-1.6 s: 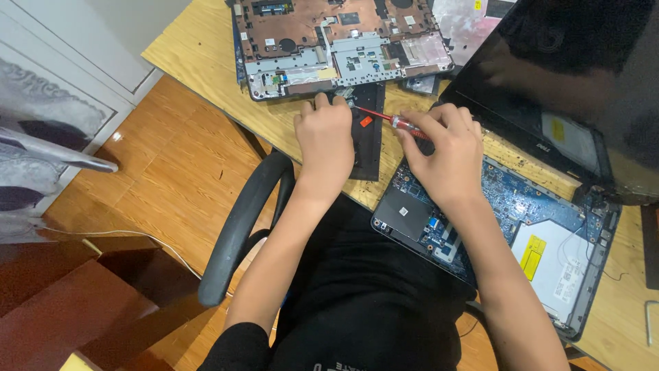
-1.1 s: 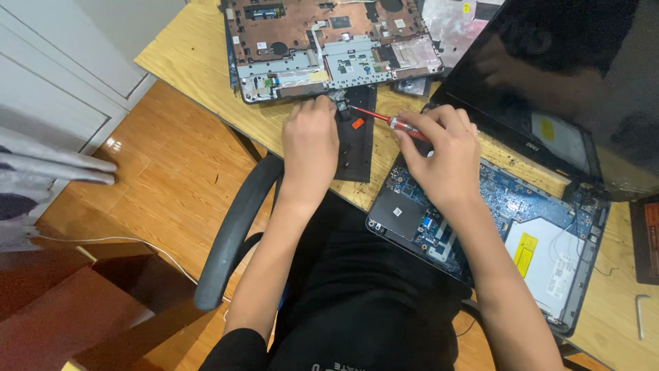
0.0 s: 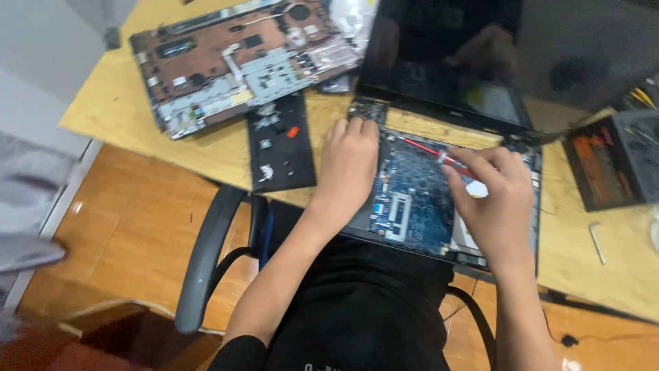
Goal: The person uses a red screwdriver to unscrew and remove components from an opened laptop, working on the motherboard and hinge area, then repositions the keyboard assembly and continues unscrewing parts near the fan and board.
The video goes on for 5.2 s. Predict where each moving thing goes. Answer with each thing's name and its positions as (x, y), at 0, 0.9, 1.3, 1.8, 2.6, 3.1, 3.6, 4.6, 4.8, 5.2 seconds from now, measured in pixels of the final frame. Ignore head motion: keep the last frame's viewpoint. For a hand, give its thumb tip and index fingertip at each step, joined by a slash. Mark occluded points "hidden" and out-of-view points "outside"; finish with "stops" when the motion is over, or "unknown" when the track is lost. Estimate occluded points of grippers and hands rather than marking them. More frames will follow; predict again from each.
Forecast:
red screwdriver: (444, 157) (555, 208) (551, 209) (550, 210) (546, 213) (543, 210) (548, 210) (555, 211) (586, 195) (627, 142)
left hand: (366, 144)/(371, 136) (503, 181)/(501, 172) (489, 176)/(503, 169) (505, 183)/(512, 168) (492, 164)/(505, 163) (492, 169)/(505, 166) (499, 185)/(506, 168) (502, 186)/(503, 180) (516, 186)/(514, 179) (545, 166)/(544, 157)
right hand: (446, 170)/(452, 151) (551, 218)/(564, 206) (550, 218)/(564, 204) (549, 221)/(562, 204) (547, 224)/(559, 208) (543, 222)/(554, 207) (545, 221)/(560, 204) (559, 228)/(571, 199) (587, 200)/(630, 195) (640, 139)/outside

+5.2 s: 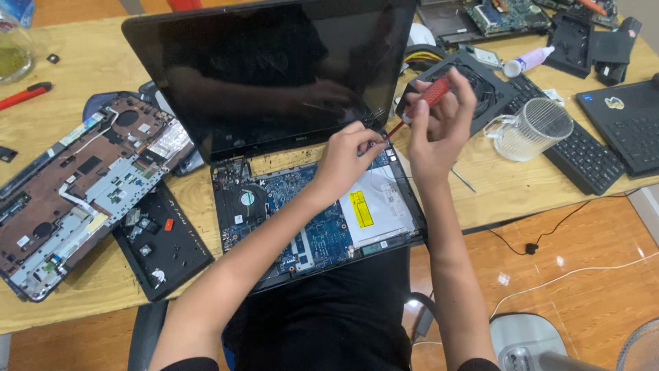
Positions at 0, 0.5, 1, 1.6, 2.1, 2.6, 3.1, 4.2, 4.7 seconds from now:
red screwdriver: (416, 107) (410, 105) (412, 104) (402, 106) (402, 107) (397, 104) (395, 108) (396, 103) (389, 106)
left hand: (383, 148)/(380, 141) (380, 142)/(376, 136) (361, 146)/(362, 140) (358, 157)/(364, 147) stops
right hand: (422, 101)/(456, 77) (410, 101)/(446, 78) (410, 101)/(446, 75) (396, 104)/(424, 78) (395, 105)/(422, 80) (398, 104)/(415, 75) (389, 101)/(407, 85) (399, 94)/(407, 72) (401, 97)/(402, 75)

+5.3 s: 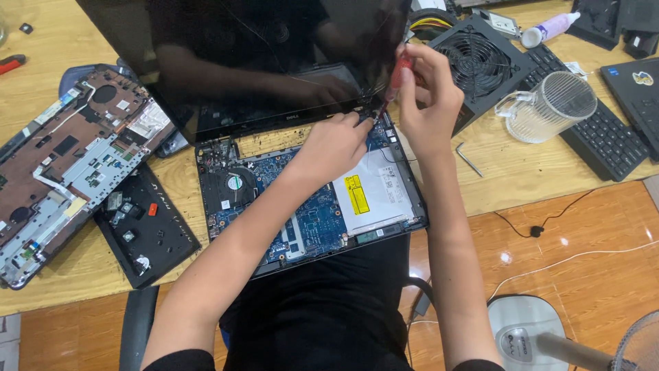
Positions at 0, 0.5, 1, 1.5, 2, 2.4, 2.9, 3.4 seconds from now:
right hand: (400, 70)/(409, 50) (394, 73)/(410, 59) (403, 74)/(412, 56) (393, 79)/(402, 57) (400, 76)/(417, 51) (411, 77)/(418, 50) (398, 81)/(408, 59) (396, 78)/(406, 56)

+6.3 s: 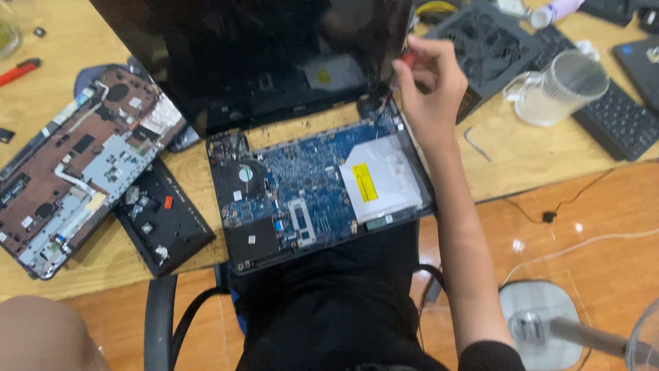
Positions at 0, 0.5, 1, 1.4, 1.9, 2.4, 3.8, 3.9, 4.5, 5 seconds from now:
red screwdriver: (402, 70) (402, 69) (401, 71) (401, 74) (404, 81) (401, 90) (390, 131) (391, 132) (406, 125) (418, 128)
right hand: (398, 62)/(411, 41) (399, 55)/(416, 40) (397, 68)/(410, 44) (397, 68)/(410, 48) (400, 73)/(415, 55) (400, 82)/(413, 66) (400, 121)/(422, 111) (407, 118)/(430, 104) (431, 113)/(453, 105) (461, 126)/(483, 117)

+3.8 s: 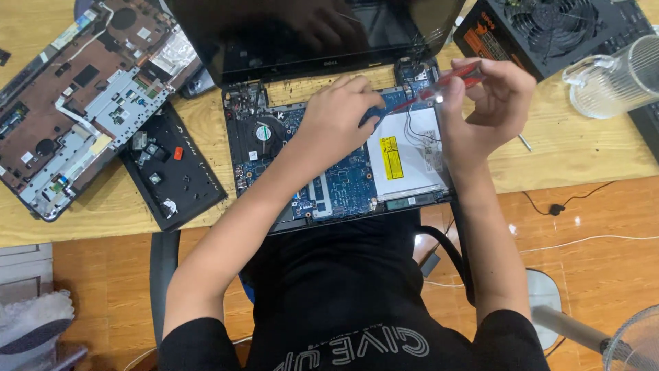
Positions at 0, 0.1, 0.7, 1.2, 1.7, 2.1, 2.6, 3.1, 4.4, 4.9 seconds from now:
red screwdriver: (437, 89) (437, 90) (457, 84) (476, 88) (477, 109) (476, 109) (475, 110) (472, 110) (482, 49) (462, 28)
left hand: (376, 121)/(379, 109) (375, 123)/(377, 110) (389, 114)/(390, 107) (379, 87)/(392, 91) (377, 100)/(397, 109) (379, 108)/(396, 102) (378, 109)/(396, 101) (379, 108)/(395, 101) (406, 155)/(418, 114) (409, 162)/(412, 126)
right hand: (451, 78)/(483, 68) (459, 75)/(494, 60) (491, 72)/(523, 64) (533, 92)/(562, 84) (525, 128)/(572, 115) (526, 128)/(576, 118) (524, 126)/(574, 118) (519, 128)/(570, 119) (499, 46)/(559, 36) (464, 22)/outside

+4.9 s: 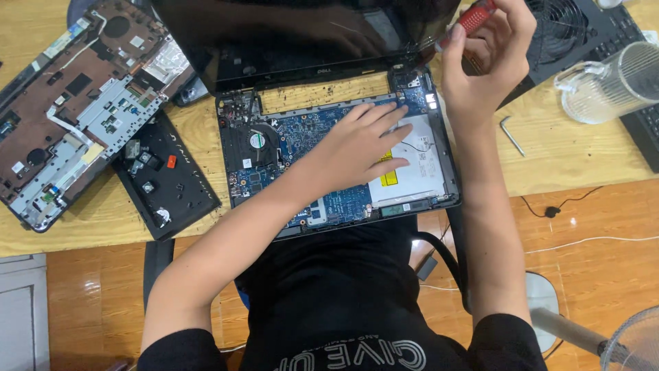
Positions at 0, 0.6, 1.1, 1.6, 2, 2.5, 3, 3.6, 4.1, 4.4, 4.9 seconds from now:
red screwdriver: (456, 31) (449, 29) (449, 31) (444, 32) (442, 29) (435, 30) (430, 30) (436, 24) stops
right hand: (458, 25)/outside (447, 22)/outside (449, 21)/outside (443, 25)/outside (443, 20)/outside (437, 28)/outside (431, 23)/outside (440, 13)/outside (435, 18)/outside stops

